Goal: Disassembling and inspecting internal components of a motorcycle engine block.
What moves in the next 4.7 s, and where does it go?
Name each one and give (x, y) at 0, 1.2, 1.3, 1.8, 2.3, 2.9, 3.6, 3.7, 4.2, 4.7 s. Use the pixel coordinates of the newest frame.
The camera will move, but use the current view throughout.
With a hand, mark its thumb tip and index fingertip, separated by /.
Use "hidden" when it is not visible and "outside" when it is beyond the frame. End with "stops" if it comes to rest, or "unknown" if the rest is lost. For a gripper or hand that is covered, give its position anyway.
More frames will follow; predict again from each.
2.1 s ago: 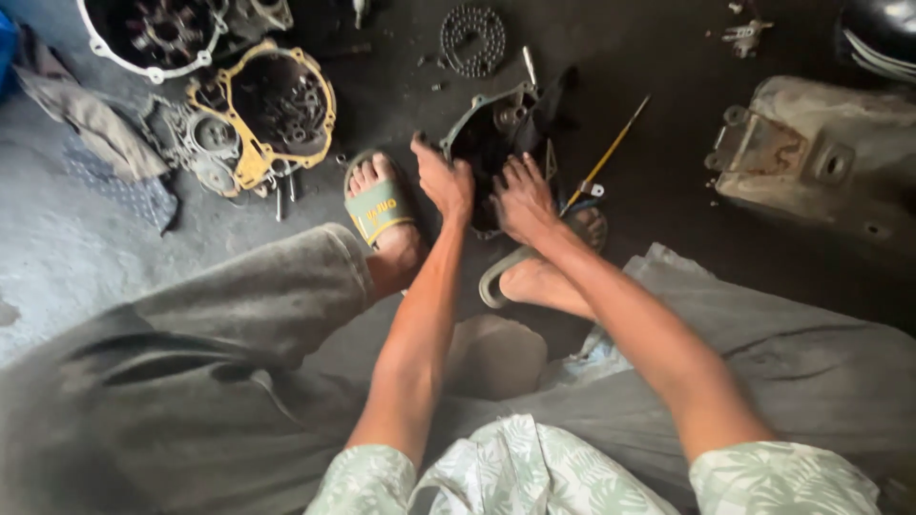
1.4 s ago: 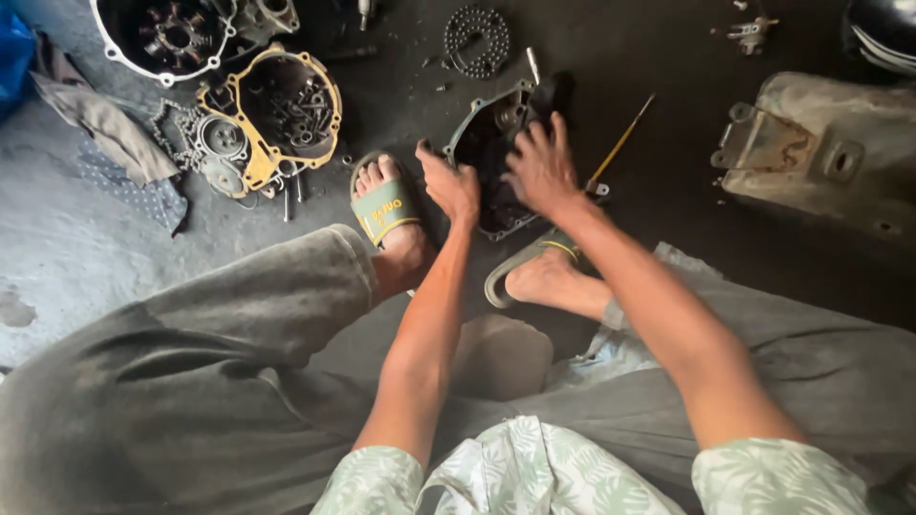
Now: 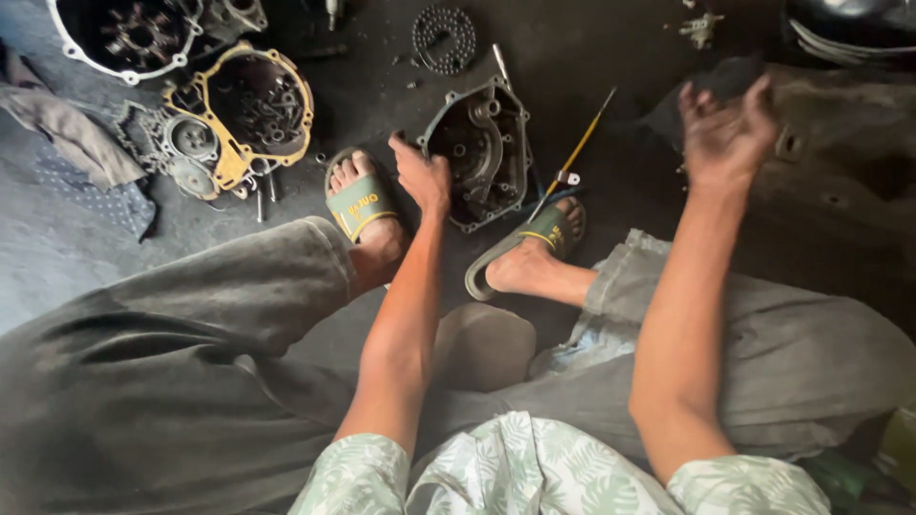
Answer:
dark metal engine side cover: (478, 153) (475, 164) (474, 161) (473, 161) (476, 162) (475, 167) (480, 168) (477, 170) stops
dark cleaning rag: (711, 89) (545, 152) (570, 148) (493, 139) (506, 149) (591, 122) (564, 135) (539, 120) (519, 96) (515, 104)
right hand: (740, 81)/(736, 80) (523, 130)/(508, 131) (537, 127)/(509, 124) (520, 169)/(510, 139) (516, 164)/(516, 132) (627, 127)/(627, 142) (605, 119)/(591, 114) (574, 104)/(571, 99) (523, 159)/(517, 122) (527, 131)/(527, 120)

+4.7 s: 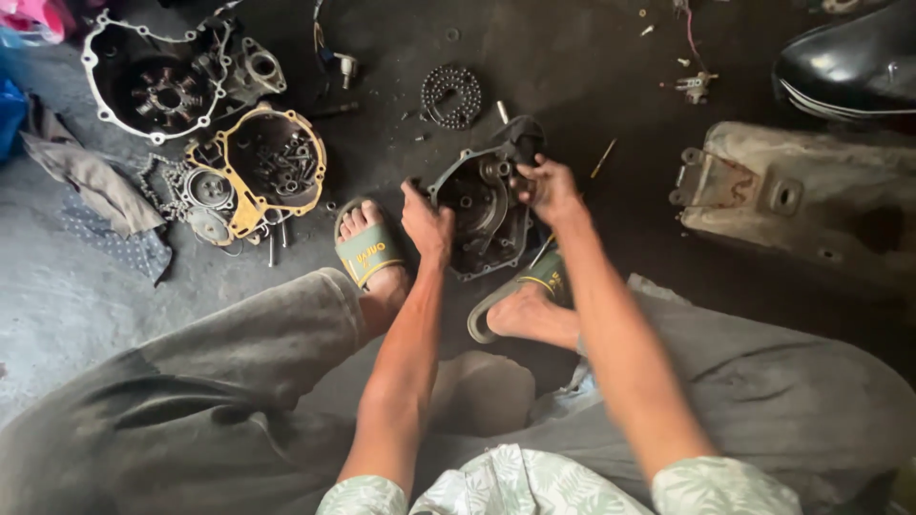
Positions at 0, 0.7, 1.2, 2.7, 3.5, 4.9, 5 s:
dark cleaning rag: (521, 140) (524, 136) (524, 137) (540, 187) (538, 208) (527, 248) (525, 256)
right hand: (532, 167)/(532, 156) (524, 188)/(515, 169) (525, 182)/(518, 161) (539, 219)/(536, 192) (547, 240)/(531, 212) (520, 256)/(521, 231) (520, 245)/(521, 225)

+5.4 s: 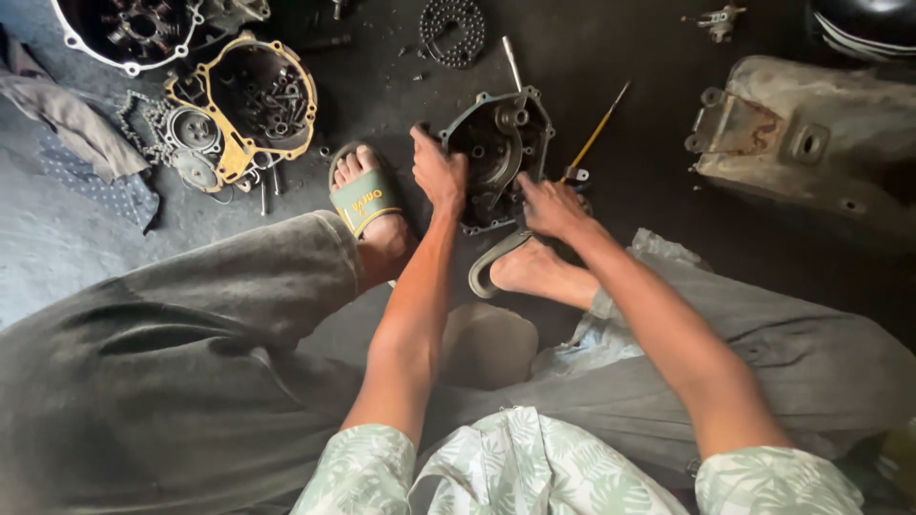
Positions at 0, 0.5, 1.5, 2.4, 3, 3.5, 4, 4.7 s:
dark cleaning rag: (527, 205) (535, 206) (534, 223) (527, 230) (521, 233) (515, 228) (563, 208) (574, 202)
right hand: (531, 206)/(523, 176) (526, 229)/(519, 200) (534, 212)/(532, 185) (530, 234)/(519, 194) (522, 222)/(523, 187) (526, 206)/(528, 178) (577, 171)/(583, 162) (582, 227)/(581, 199)

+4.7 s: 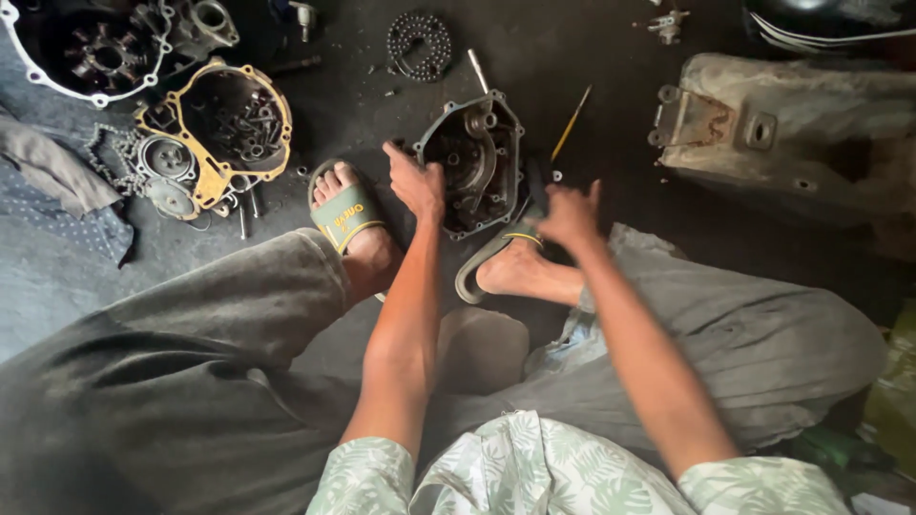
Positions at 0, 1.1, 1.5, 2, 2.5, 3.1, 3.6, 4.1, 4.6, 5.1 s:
dark metal engine side cover: (471, 164) (488, 109) (506, 125) (472, 154) (463, 169) (467, 165) (471, 161) (467, 156) (457, 146) (456, 147)
dark cleaning rag: (541, 200) (561, 153) (563, 158) (551, 178) (501, 153) (511, 191) (517, 190) (494, 195) (472, 154) (438, 161)
left hand: (425, 161)/(396, 141) (467, 124)/(473, 69) (509, 145)/(521, 96) (425, 137)/(411, 126) (434, 133)/(404, 130) (436, 132)/(394, 132) (434, 128)/(405, 131) (425, 126)/(399, 134) (403, 122)/(394, 128) (395, 132)/(396, 129)
right hand: (551, 225)/(547, 198) (551, 163)/(558, 162) (553, 163)/(560, 161) (566, 163)/(567, 154) (498, 210)/(502, 160) (545, 173)/(523, 159) (496, 229)/(485, 201) (472, 231)/(469, 193) (471, 165)/(459, 141) (441, 226)/(423, 199)

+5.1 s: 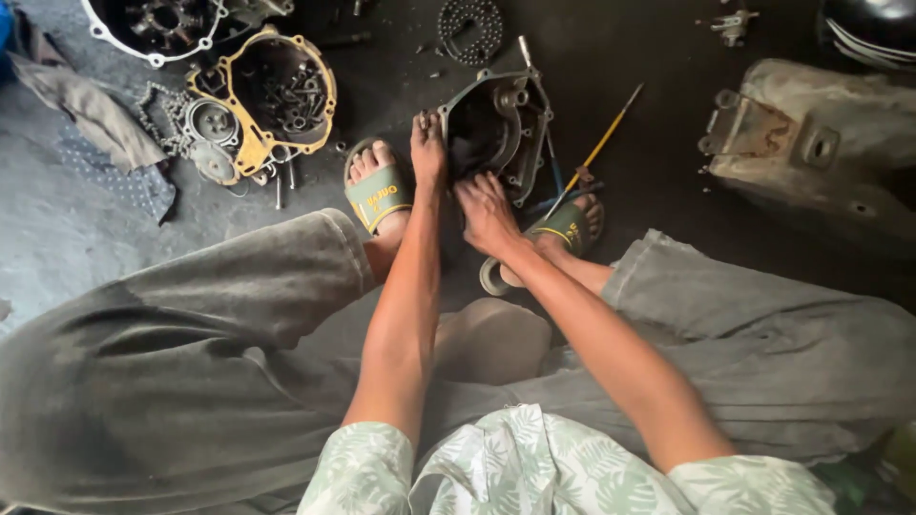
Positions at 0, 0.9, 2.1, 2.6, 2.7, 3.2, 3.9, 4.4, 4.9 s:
dark cleaning rag: (477, 150) (531, 150) (496, 133) (487, 145) (488, 144) (496, 130) (523, 89) (525, 104) (529, 102)
right hand: (472, 218)/(457, 188) (561, 137)/(561, 139) (480, 166)/(486, 155) (483, 175)/(480, 170) (486, 170)/(481, 163) (479, 160)/(483, 130) (514, 128)/(518, 97) (508, 136)/(511, 103) (516, 138)/(511, 97)

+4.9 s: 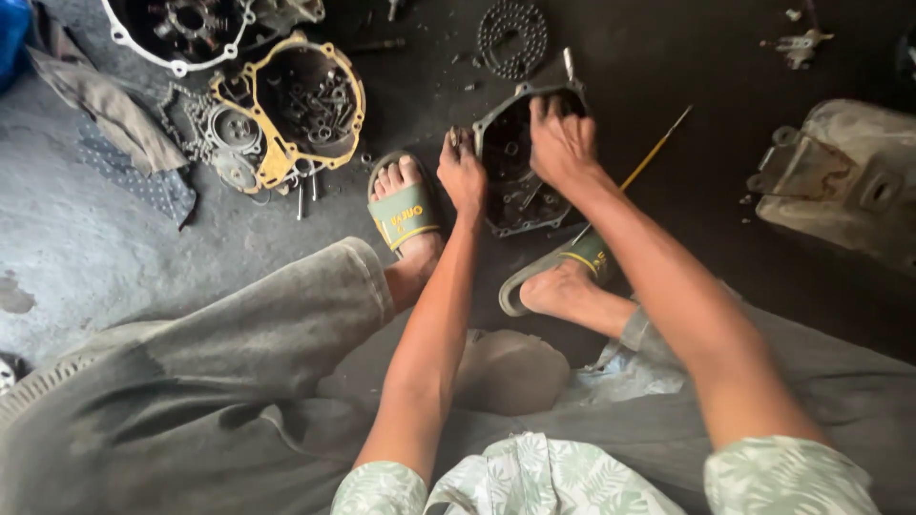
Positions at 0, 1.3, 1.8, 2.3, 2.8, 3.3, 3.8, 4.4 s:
dark metal engine side cover: (524, 162) (551, 158) (552, 156) (539, 144) (549, 141) (554, 127) (564, 107) (528, 106)
dark cleaning rag: (558, 104) (539, 119) (508, 152) (513, 209) (506, 133) (527, 86) (507, 66) (577, 131)
left hand: (463, 132)/(462, 128) (488, 118)/(482, 115) (489, 113)/(491, 112) (473, 108)/(466, 100) (481, 110)/(480, 107) (481, 114)/(481, 106) (515, 150)/(486, 123) (431, 100)/(422, 111)
right hand: (540, 144)/(539, 97) (533, 102)/(552, 98) (496, 148)/(500, 137) (521, 239)/(508, 218) (501, 138)/(502, 123) (542, 84)/(558, 89) (508, 59)/(519, 66) (590, 111)/(616, 92)

